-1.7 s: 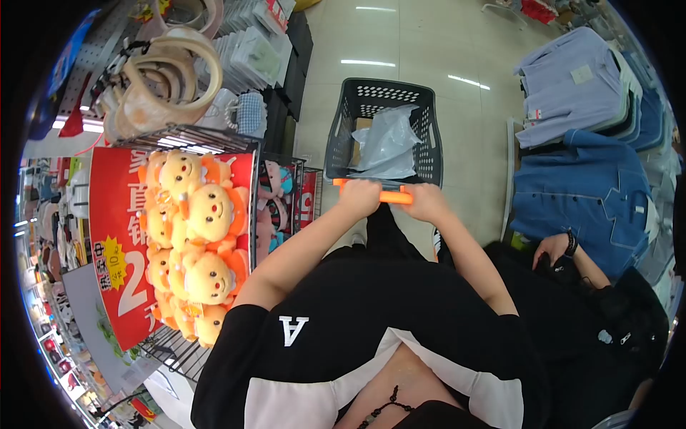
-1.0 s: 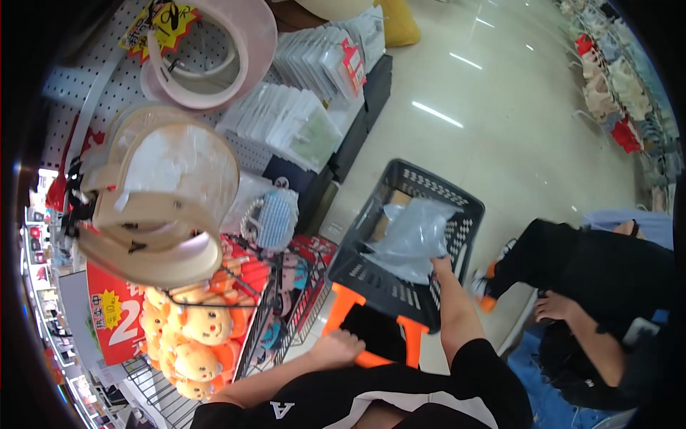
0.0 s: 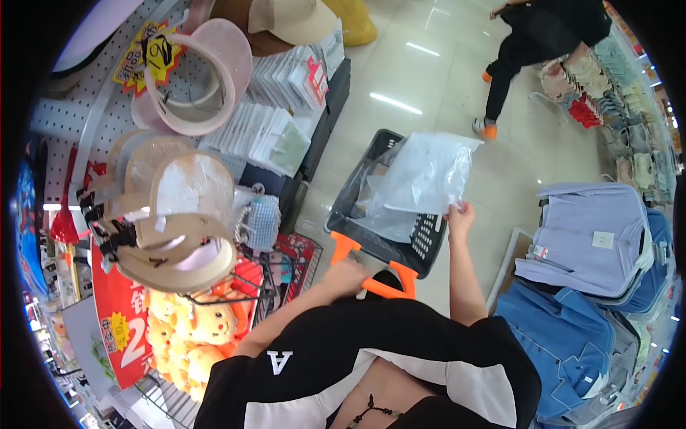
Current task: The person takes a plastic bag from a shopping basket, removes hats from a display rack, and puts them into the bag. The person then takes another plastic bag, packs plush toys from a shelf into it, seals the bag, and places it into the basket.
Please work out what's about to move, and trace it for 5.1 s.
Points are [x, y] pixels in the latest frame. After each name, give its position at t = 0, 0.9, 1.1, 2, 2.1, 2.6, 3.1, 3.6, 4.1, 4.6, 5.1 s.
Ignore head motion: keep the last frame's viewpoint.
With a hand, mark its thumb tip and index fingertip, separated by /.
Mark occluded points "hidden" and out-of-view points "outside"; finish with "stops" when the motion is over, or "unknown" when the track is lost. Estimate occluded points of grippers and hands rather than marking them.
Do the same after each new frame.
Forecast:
black shopping basket with orange handle: [388, 209] outside outside outside outside outside outside [430, 376] [414, 300] [410, 210] [400, 169]
translucent white zip bag: [427, 174] [422, 278] [434, 293] [367, 409] [367, 413] [418, 352] [415, 337] [395, 301] [400, 262] [395, 212] [388, 184]
left hand: [360, 284]/[360, 278] [328, 349]/[330, 337] [366, 335]/[353, 325] [347, 418]/[341, 414] [368, 414]/[371, 410] [406, 387]/[405, 384] [384, 368]/[384, 368] [385, 337]/[383, 340] [396, 293]/[393, 298] [385, 247]/[378, 253] [373, 226]/[367, 229]
right hand: [452, 203]/[456, 202] [446, 254]/[443, 246] [499, 275]/[482, 245] [440, 289]/[437, 277] [424, 295]/[414, 277] [451, 289]/[451, 293] [446, 284]/[444, 285] [435, 274]/[435, 269] [448, 258]/[450, 254] [441, 209]/[442, 202] [430, 175]/[430, 169]

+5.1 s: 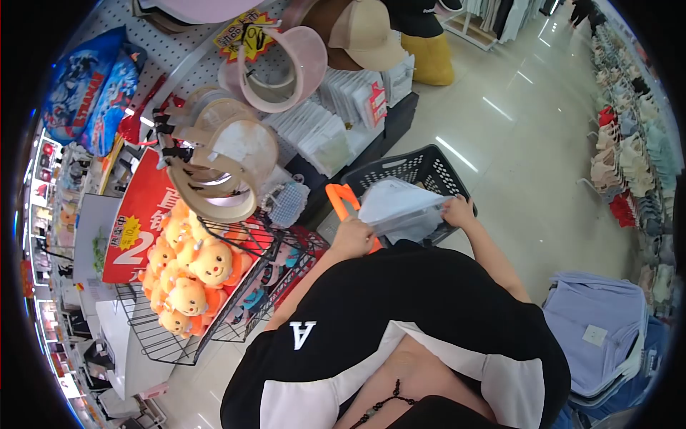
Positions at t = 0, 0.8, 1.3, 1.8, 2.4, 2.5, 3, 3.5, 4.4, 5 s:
black shopping basket with orange handle: [407, 193] [432, 140] [450, 124] stops
translucent white zip bag: [401, 208] [412, 163] [442, 123] [449, 127] [456, 119] [454, 125] [455, 127] [458, 131] [437, 101] [433, 95]
beige baseball cap: [367, 34] [367, 34] [367, 34] [389, 35] [435, 84] [442, 88] [457, 80] [449, 131] [442, 110] [445, 115]
left hand: [373, 236]/[368, 237] [389, 194]/[385, 192] [440, 161]/[438, 159] [449, 165]/[447, 161] [444, 144]/[440, 141] [440, 147]/[437, 140] [437, 127]/[433, 125] [445, 132]/[442, 125] [417, 124]/[415, 124] [403, 108]/[397, 111]
right hand: [443, 215]/[446, 211] [443, 159]/[447, 155] [415, 55]/[410, 61] [436, 51]/[430, 53] [461, 64]/[458, 67] [462, 67]/[462, 69] [469, 64]/[473, 64] [447, 115]/[450, 113] [460, 87]/[459, 82] [443, 63]/[449, 63]

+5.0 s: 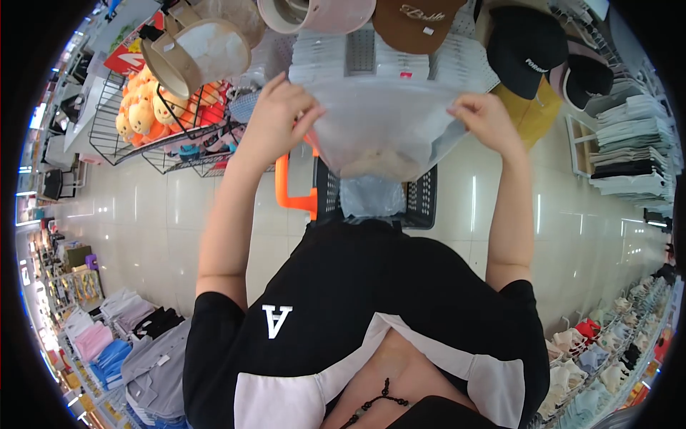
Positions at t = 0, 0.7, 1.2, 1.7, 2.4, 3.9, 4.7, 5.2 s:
translucent white zip bag: [382, 127] [394, 178] [398, 163] [397, 169] [401, 168] [370, 194] [370, 140] [369, 111]
beige baseball cap: [381, 159] [374, 200] [381, 190] [381, 191] [378, 194] hidden [358, 181] [356, 171]
brown baseball cap with white script: [416, 21] [416, 21] [416, 21] [431, 3] [510, 18] [403, 188] [388, 182] [365, 182]
left hand: [316, 111]/[309, 109] [353, 204]/[356, 198] [370, 210]/[366, 203] [366, 209]/[364, 204] [368, 212]/[366, 205] [381, 184]/[376, 176] [283, 116]/[272, 116] [248, 34]/[252, 38]
right hand: [450, 110]/[462, 118] [425, 151]/[430, 155] [428, 51]/[419, 53] [449, 74]/[437, 72] [495, 108]/[484, 98] [377, 161]/[377, 159] [456, 130]/[465, 127] [516, 58]/[513, 55]

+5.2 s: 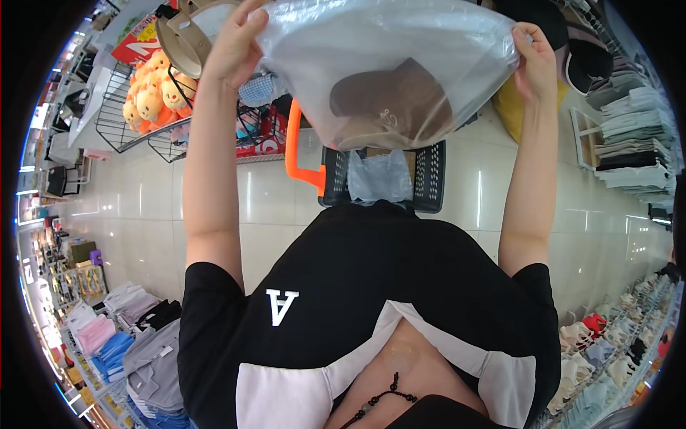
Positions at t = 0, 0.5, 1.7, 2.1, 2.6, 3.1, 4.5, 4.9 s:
translucent white zip bag: [384, 73] [403, 92] [376, 104] [377, 102] [385, 103] [394, 115] [427, 83] [390, 60]
beige baseball cap: [370, 136] [353, 144] [354, 144] [365, 145] [373, 148] hidden [418, 145] [380, 135]
brown baseball cap with white script: [391, 102] [383, 120] [370, 130] [378, 126] [390, 130] [404, 128] [430, 123] [396, 95]
left hand: outside/[276, 3] [329, 71]/[343, 73] [296, 87]/[304, 86] [276, 84]/[290, 82] [273, 86]/[280, 85] [362, 91]/[362, 65] [380, 118]/[381, 108] [336, 69]/[347, 73]
right hand: [518, 32]/[515, 30] [504, 70]/[497, 65] [469, 94]/[463, 86] [502, 100]/[495, 95] [511, 88]/[507, 86] [450, 95]/[448, 96] [543, 46]/[533, 41] [507, 97]/[472, 85]

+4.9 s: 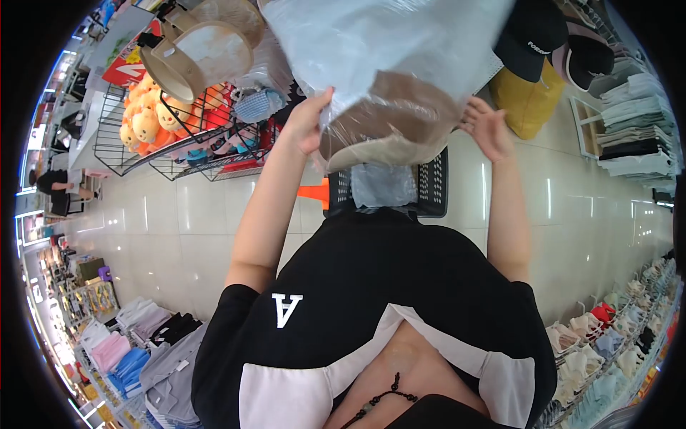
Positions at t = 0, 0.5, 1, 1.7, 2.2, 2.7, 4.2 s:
black shopping basket with orange handle: [386, 180] [386, 180] [386, 180] [386, 180] [386, 180] [405, 158] [299, 235]
translucent white zip bag: [386, 75] [366, 104] [367, 145] [353, 138] [395, 174] [407, 181] [409, 188]
beige baseball cap: [381, 156] [372, 161] [361, 189] hidden hidden hidden hidden
brown baseball cap with white script: [394, 113] [374, 128] [375, 169] [381, 158] [404, 194] hidden hidden
left hand: [330, 89]/[342, 91] [293, 96]/[307, 98] [313, 142]/[313, 152] [353, 157]/[352, 155] [374, 168]/[378, 162] [297, 165]/[288, 136] [279, 214]/[284, 197]
right hand: [509, 108]/[473, 96] [441, 105]/[434, 110] [440, 154]/[441, 158] [427, 163]/[441, 139] [423, 164]/[416, 151] [401, 181]/[403, 180] [299, 235]/[310, 236]

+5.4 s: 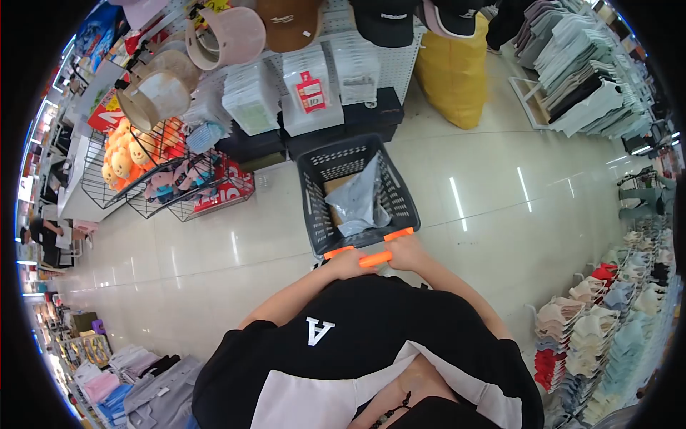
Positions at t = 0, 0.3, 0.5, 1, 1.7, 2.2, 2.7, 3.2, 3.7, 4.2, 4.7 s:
black shopping basket with orange handle: [357, 196] [373, 190] [380, 182] [390, 170] [389, 171] [319, 200] [243, 232] [178, 245] [145, 254] [127, 262] [119, 255]
left hand: [376, 273]/[366, 267] [419, 249]/[406, 248] [443, 222]/[431, 225] [461, 181]/[455, 189] [440, 148]/[435, 155] [369, 194]/[365, 201] [286, 233]/[279, 238] [206, 265]/[203, 273] [163, 270]/[162, 274] [140, 275]/[139, 278] [129, 274]/[127, 277]
right hand: [393, 257]/[393, 253] [424, 232]/[422, 226] [445, 201]/[442, 196] [452, 157]/[447, 156] [424, 138]/[420, 136] [359, 175]/[354, 174] [277, 209]/[274, 208] [205, 247]/[203, 245] [163, 253]/[164, 250] [140, 260]/[140, 257] [130, 261]/[131, 258]

